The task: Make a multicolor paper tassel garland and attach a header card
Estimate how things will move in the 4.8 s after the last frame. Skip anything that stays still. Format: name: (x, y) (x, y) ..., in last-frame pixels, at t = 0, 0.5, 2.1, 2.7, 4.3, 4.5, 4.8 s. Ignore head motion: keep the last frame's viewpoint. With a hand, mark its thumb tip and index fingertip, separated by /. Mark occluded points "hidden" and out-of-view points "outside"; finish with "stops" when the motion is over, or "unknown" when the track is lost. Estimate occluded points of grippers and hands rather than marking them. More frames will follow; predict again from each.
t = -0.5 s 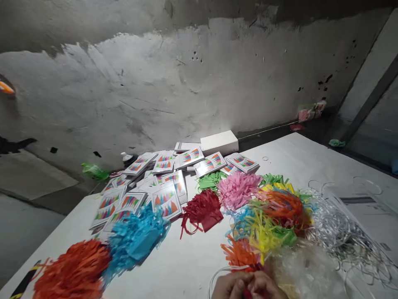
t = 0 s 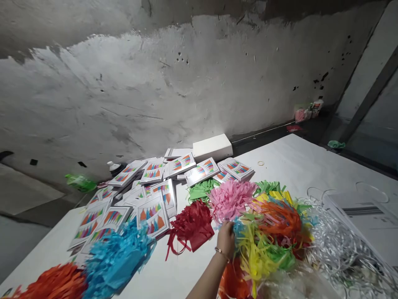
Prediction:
light blue paper tassel: (238, 228) (177, 284) hidden outside outside outside outside
left hand: (236, 231)/(238, 229) outside unknown

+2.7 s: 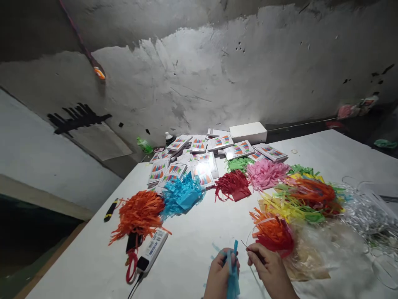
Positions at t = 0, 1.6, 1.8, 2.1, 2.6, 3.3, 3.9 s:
orange paper tassel: (269, 226) (269, 226) (269, 226) (268, 221) (267, 226) (226, 230) (200, 236)
light blue paper tassel: (232, 272) (233, 266) (234, 263) (207, 240) (240, 229) (211, 229) (190, 237)
thin white ribbon string: (250, 256) (251, 244) (252, 239) (235, 259) (223, 236) (250, 218) (227, 226)
left hand: (235, 253)/(237, 257) (236, 247)/(236, 250) (239, 246)/(238, 255) (212, 225)/(210, 227) (259, 224)/(257, 216) (219, 223)/(219, 225) (198, 229)/(197, 229)
right hand: (247, 252)/(245, 257) (246, 257)/(242, 262) (241, 260)/(240, 263) (281, 222)/(275, 215) (279, 219)/(275, 221) (293, 210)/(290, 212) (298, 211)/(295, 213)

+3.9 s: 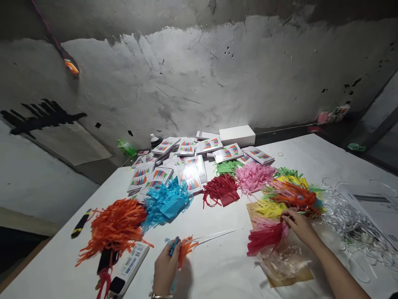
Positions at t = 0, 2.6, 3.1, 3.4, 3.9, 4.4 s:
orange paper tassel: (185, 249) (173, 292) stops
light blue paper tassel: (173, 252) (208, 298) (209, 298) outside (213, 296) outside
thin white ribbon string: (215, 236) (217, 286) (219, 276) (217, 258) (219, 263) (225, 264)
left hand: (182, 241)/(181, 241) (215, 269)/(219, 271) (201, 276)/(216, 270) (211, 275)/(219, 288) (213, 290)/(216, 275) (214, 284)/(217, 281)
right hand: (285, 216)/(282, 217) (227, 271)/(228, 281) (224, 254)/(220, 254) (215, 277)/(215, 287) (228, 283)/(220, 281) (222, 289)/(226, 297)

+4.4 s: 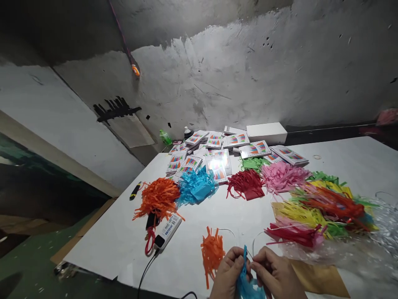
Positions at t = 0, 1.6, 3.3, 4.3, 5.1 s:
orange paper tassel: (212, 252) (212, 252) hidden (234, 265) (237, 270)
light blue paper tassel: (248, 281) (250, 277) (221, 219) (215, 233) (215, 233)
thin white ribbon string: (254, 243) (248, 243) (234, 259) (252, 238) (234, 234)
left hand: (243, 256)/(244, 256) (251, 263)/(251, 268) unknown
right hand: (251, 262)/(253, 271) (254, 265)/(255, 265) (241, 243)/(240, 248) (241, 250)/(240, 260) (241, 254)/(241, 263)

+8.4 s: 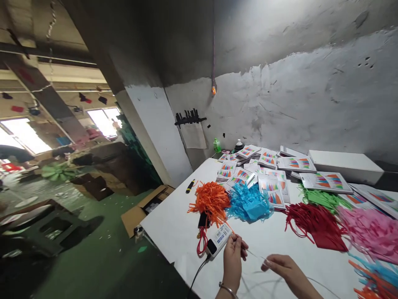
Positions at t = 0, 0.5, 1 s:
light blue paper tassel: (376, 272) (321, 249) (284, 233)
thin white ribbon string: (255, 257) (248, 242) (243, 235)
left hand: (243, 235)/(244, 243) (206, 218)/(207, 223) (221, 213)/(221, 218)

